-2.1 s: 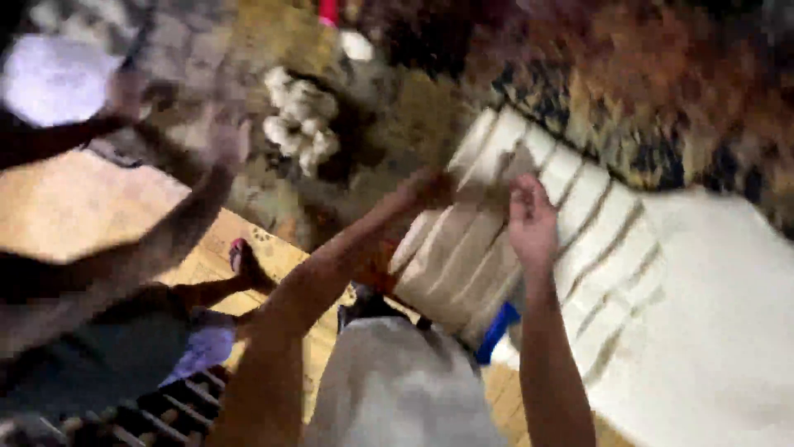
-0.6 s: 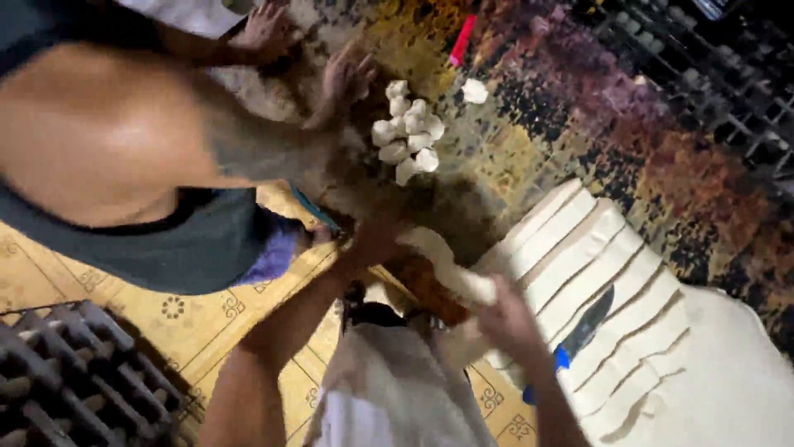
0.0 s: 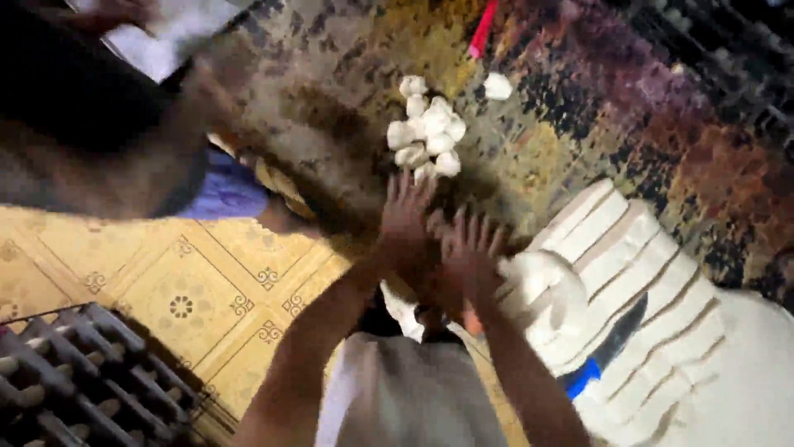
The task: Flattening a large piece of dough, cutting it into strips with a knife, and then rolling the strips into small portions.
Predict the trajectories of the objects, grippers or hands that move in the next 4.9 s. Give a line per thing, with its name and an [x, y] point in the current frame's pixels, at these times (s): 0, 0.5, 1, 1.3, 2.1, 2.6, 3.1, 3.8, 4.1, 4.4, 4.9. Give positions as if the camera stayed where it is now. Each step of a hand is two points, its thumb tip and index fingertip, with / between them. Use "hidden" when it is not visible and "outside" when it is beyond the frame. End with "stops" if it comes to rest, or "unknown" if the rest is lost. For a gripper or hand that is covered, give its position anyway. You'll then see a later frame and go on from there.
long dough strip: [527, 267] [520, 278] [549, 287] [546, 285] [542, 281] [544, 286] [540, 286] [546, 289] [551, 305] [556, 303] [556, 297]
small dough piece: hidden hidden hidden hidden hidden hidden hidden hidden [466, 276] [545, 185] [545, 185]
left hand: [437, 221]/[435, 184] [410, 263]/[408, 247] [435, 279]/[432, 277] [448, 265]/[439, 267] [444, 281]/[438, 265] [449, 262]/[441, 269] [462, 281]/[457, 252] [473, 267]/[465, 271] [473, 247]/[463, 241] [475, 274]/[472, 251] [490, 279]/[483, 277]
right hand: [444, 240]/[462, 216] [419, 278]/[426, 248] [434, 321]/[437, 304] [435, 301]/[439, 285] [454, 290]/[444, 279] [454, 295]/[452, 275] [469, 283]/[460, 259] [474, 293]/[473, 288] [470, 318]/[472, 312] [482, 285]/[467, 267] [486, 308]/[490, 266]

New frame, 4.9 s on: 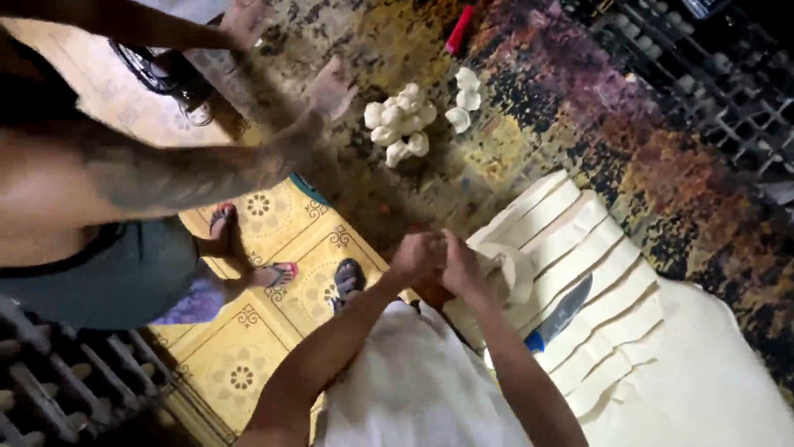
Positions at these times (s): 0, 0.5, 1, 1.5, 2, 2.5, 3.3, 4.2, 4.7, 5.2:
long dough strip: [501, 263] [490, 271] [501, 279] [498, 281] [471, 249] [467, 266] [458, 232] [431, 246] [452, 229] [450, 259]
small dough piece: hidden [413, 197] [442, 140] stops
left hand: [444, 246]/[439, 246] [433, 208]/[429, 192] [435, 254]/[440, 246] [456, 237]/[449, 249] [451, 222]/[438, 184] [462, 258]/[453, 260] [436, 210]/[431, 168] [433, 225]/[421, 239] [435, 214]/[420, 166] [455, 254]/[457, 238]
right hand: [436, 270]/[443, 233] [422, 260]/[420, 259] [437, 265]/[447, 261] [448, 268]/[452, 264] [459, 227]/[457, 209] [461, 277]/[467, 249] [463, 212]/[453, 220] [429, 258]/[430, 254] [447, 238]/[443, 220] [464, 266]/[458, 255]

